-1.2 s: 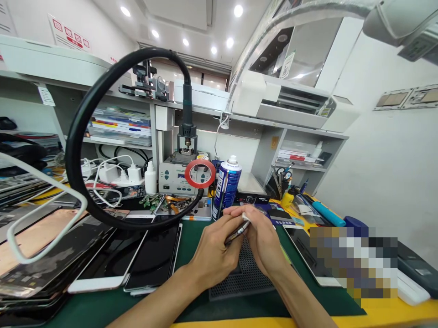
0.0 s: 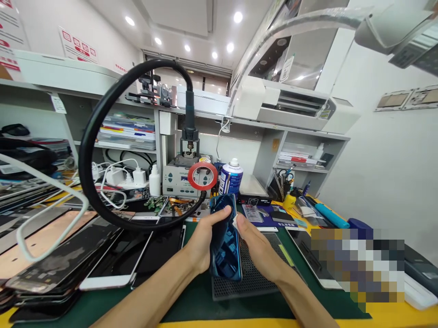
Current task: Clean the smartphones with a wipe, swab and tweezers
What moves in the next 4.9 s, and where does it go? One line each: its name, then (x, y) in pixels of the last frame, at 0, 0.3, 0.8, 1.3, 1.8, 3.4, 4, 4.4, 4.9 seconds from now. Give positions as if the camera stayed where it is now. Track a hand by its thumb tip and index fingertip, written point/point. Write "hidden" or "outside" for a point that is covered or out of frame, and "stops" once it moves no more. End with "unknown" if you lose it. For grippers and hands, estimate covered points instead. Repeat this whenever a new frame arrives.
blue smartphone: (225, 239) (219, 228) (219, 227) (219, 232) (218, 228) (220, 212) (220, 217) (223, 208) (216, 218)
small white wipe: (235, 221) (232, 225) (225, 233) (222, 238) (241, 248) (237, 245) (234, 250) (231, 241) (228, 229)
left hand: (230, 207)/(234, 218) (219, 198)/(226, 208) (220, 199)/(226, 211) (224, 202)/(226, 220) (218, 197)/(222, 212) (225, 202)/(224, 199) (221, 199)/(224, 204) (223, 197)/(225, 198) (214, 201)/(223, 203)
right hand: (239, 217)/(225, 213) (232, 225)/(223, 208) (226, 227)/(233, 243) (223, 234)/(226, 290) (224, 242)/(226, 272) (225, 235)/(236, 252) (223, 238)/(227, 248) (223, 229)/(227, 255) (230, 217)/(212, 250)

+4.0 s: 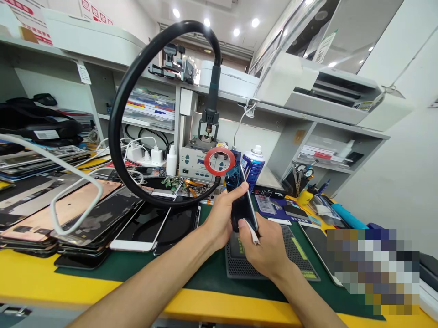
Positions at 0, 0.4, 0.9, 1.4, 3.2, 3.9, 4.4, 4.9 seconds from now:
blue smartphone: (242, 202) (245, 194) (236, 203) (233, 204) (263, 223) (318, 248) (327, 251) (328, 253)
small white wipe: (254, 236) (252, 226) (250, 214) (246, 218) hidden (319, 269) (328, 274) (328, 274)
blue spray can: (251, 169) (251, 169) (251, 169) (251, 169) (251, 169) (251, 169) (254, 179) (254, 175)
left hand: (246, 184)/(246, 190) (247, 183)/(247, 184) (235, 187)/(245, 189) (232, 187)/(244, 191) (255, 197)/(258, 203) (247, 187)/(229, 171) (260, 187)/(244, 169) (257, 181)/(241, 168)
right hand: (243, 223)/(246, 233) (245, 214)/(246, 239) (253, 203)/(233, 233) (240, 215)/(232, 236) (258, 242)/(259, 276) (319, 257)/(310, 282) (331, 263)/(319, 286) (330, 262)/(321, 290)

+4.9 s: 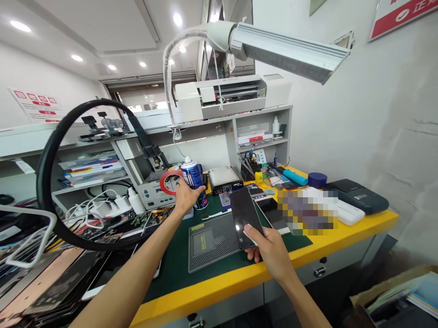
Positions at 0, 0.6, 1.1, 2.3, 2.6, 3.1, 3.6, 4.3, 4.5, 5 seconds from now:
blue smartphone: (246, 218) (244, 219) (243, 219) (211, 207) (183, 210) (182, 210) (186, 207) (200, 225) (200, 225) (197, 216)
small white wipe: (248, 233) (247, 233) (246, 234) (215, 221) (186, 224) (184, 232) (186, 225) (198, 198) (202, 195) (192, 213)
blue spray can: (195, 183) (193, 182) (191, 179) (172, 179) stops
left hand: (204, 186)/(189, 181) (203, 184)/(188, 179) (200, 192)/(186, 188) (185, 196)/(212, 200) (167, 193)/(195, 190) (162, 194)/(191, 192) (172, 193)/(198, 192) (192, 198)/(215, 208) (197, 199)/(217, 207) (185, 195)/(207, 196)
right hand: (245, 224)/(248, 248) (244, 225)/(248, 248) (242, 226)/(247, 248) (208, 216)/(215, 232) (178, 224)/(186, 237) (176, 237)/(184, 237) (175, 229)/(185, 216) (196, 199)/(206, 207) (200, 196)/(209, 206) (185, 215)/(193, 202)

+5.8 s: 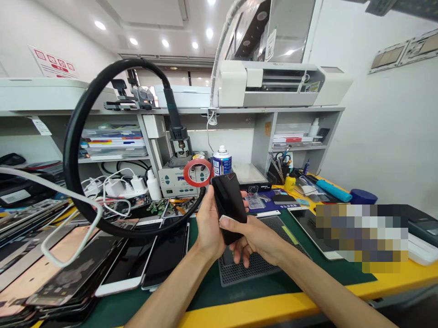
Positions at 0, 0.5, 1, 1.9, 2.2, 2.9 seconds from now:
blue smartphone: (230, 208) (215, 203) (211, 205) (216, 212) (222, 215) (239, 232)
small white wipe: (224, 219) (222, 227) (222, 223) (231, 224) (232, 221) (248, 197)
left hand: (213, 187)/(240, 188) (195, 187)/(221, 186) (196, 187)/(218, 187) (197, 187)/(227, 194) (206, 188)/(233, 197) (231, 200)/(255, 215)
right hand: (222, 220)/(224, 234) (216, 228)/(229, 246) (219, 221)/(227, 245) (227, 227)/(250, 234) (231, 221)/(245, 220) (248, 195)/(245, 203)

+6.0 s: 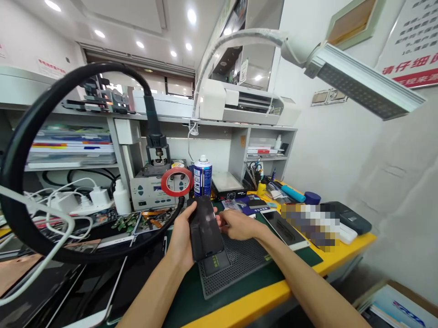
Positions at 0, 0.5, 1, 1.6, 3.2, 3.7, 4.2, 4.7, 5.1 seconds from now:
blue smartphone: (205, 229) (206, 231) (205, 232) (207, 230) (215, 237) (210, 237) (209, 243) (211, 250) (212, 250)
white and black cleaning brush: hidden (237, 216) (239, 218) (226, 197) (234, 197) (261, 205) (246, 239) (246, 230) (241, 217)
left hand: (199, 203)/(213, 207) (201, 205)/(213, 207) (197, 207)/(210, 210) (194, 203)/(213, 205) (208, 202)/(215, 227) (206, 200)/(213, 222) (199, 206)/(209, 230) (201, 208)/(211, 238) (201, 208)/(210, 237)
right hand: (225, 229)/(224, 228) (222, 214)/(214, 210) (224, 218)/(215, 221) (228, 194)/(222, 206) (231, 198)/(228, 193) (240, 198)/(231, 194) (224, 223)/(220, 215) (220, 229)/(218, 230) (226, 221)/(223, 223)

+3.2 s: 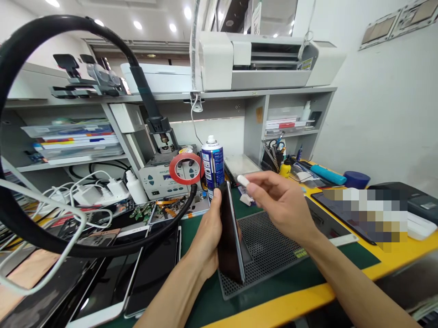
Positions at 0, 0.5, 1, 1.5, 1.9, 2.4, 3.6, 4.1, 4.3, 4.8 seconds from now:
blue smartphone: (231, 234) (225, 233) (224, 240) (227, 249) (228, 250) (228, 249) (225, 252) stops
white and black cleaning brush: (252, 186) (292, 195) (274, 246) (273, 233) (265, 214) (238, 218) (264, 196) (264, 194) (261, 194) (258, 197)
left hand: (219, 192)/(231, 220) (216, 189)/(227, 215) (209, 197)/(223, 224) (211, 199)/(226, 233) (212, 199)/(225, 233) (212, 199)/(228, 233) (212, 199)/(229, 229) stops
right hand: (249, 187)/(243, 180) (261, 186)/(247, 181) (240, 220)/(234, 210) (235, 227)/(233, 230) (243, 217)/(238, 220) (244, 216)/(240, 221) (240, 202)/(237, 209) (243, 200)/(237, 205) (246, 199)/(241, 204) (246, 206)/(245, 214)

